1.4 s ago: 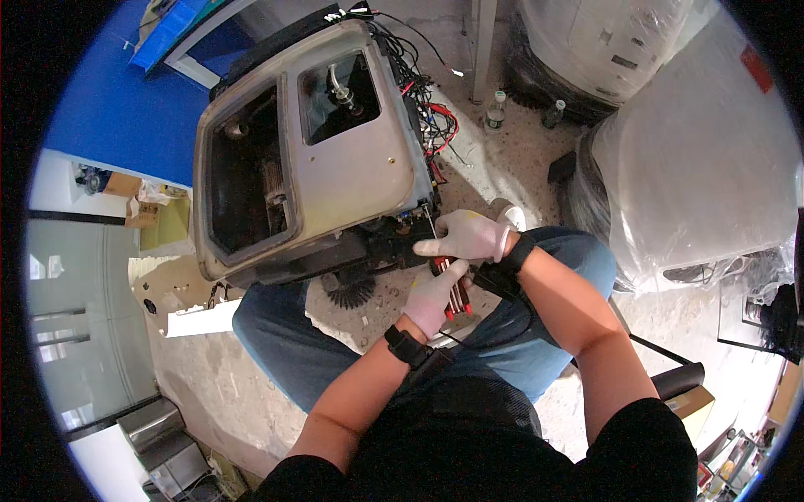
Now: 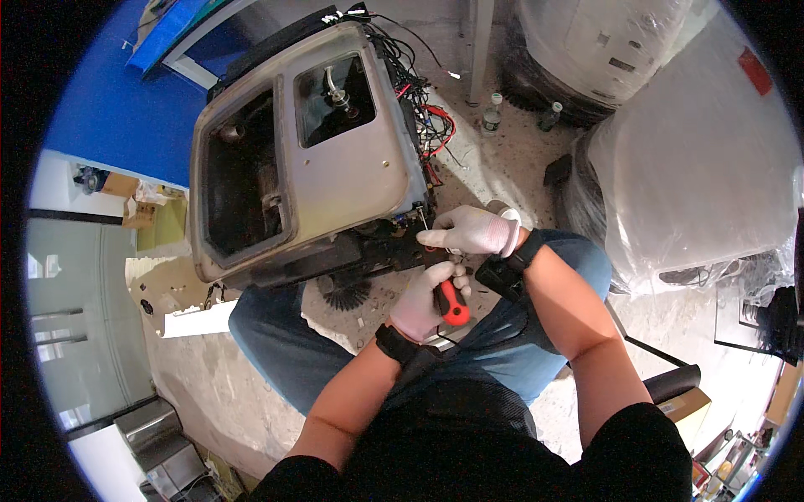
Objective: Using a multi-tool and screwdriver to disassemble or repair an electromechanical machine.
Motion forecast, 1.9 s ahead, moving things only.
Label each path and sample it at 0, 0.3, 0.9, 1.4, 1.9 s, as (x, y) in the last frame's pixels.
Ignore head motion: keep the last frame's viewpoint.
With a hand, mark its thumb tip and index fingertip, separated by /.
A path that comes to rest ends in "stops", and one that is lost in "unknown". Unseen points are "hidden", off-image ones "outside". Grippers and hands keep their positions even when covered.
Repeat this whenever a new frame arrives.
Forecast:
left hand: (453, 267)/(459, 268) (450, 264)/(459, 264) (443, 254)/(456, 260) (454, 259)/(452, 258) (446, 258)/(455, 260)
right hand: (422, 243)/(441, 243) (420, 248)/(438, 253) (423, 234)/(435, 241) (421, 232)/(432, 229) (423, 216)/(432, 223)

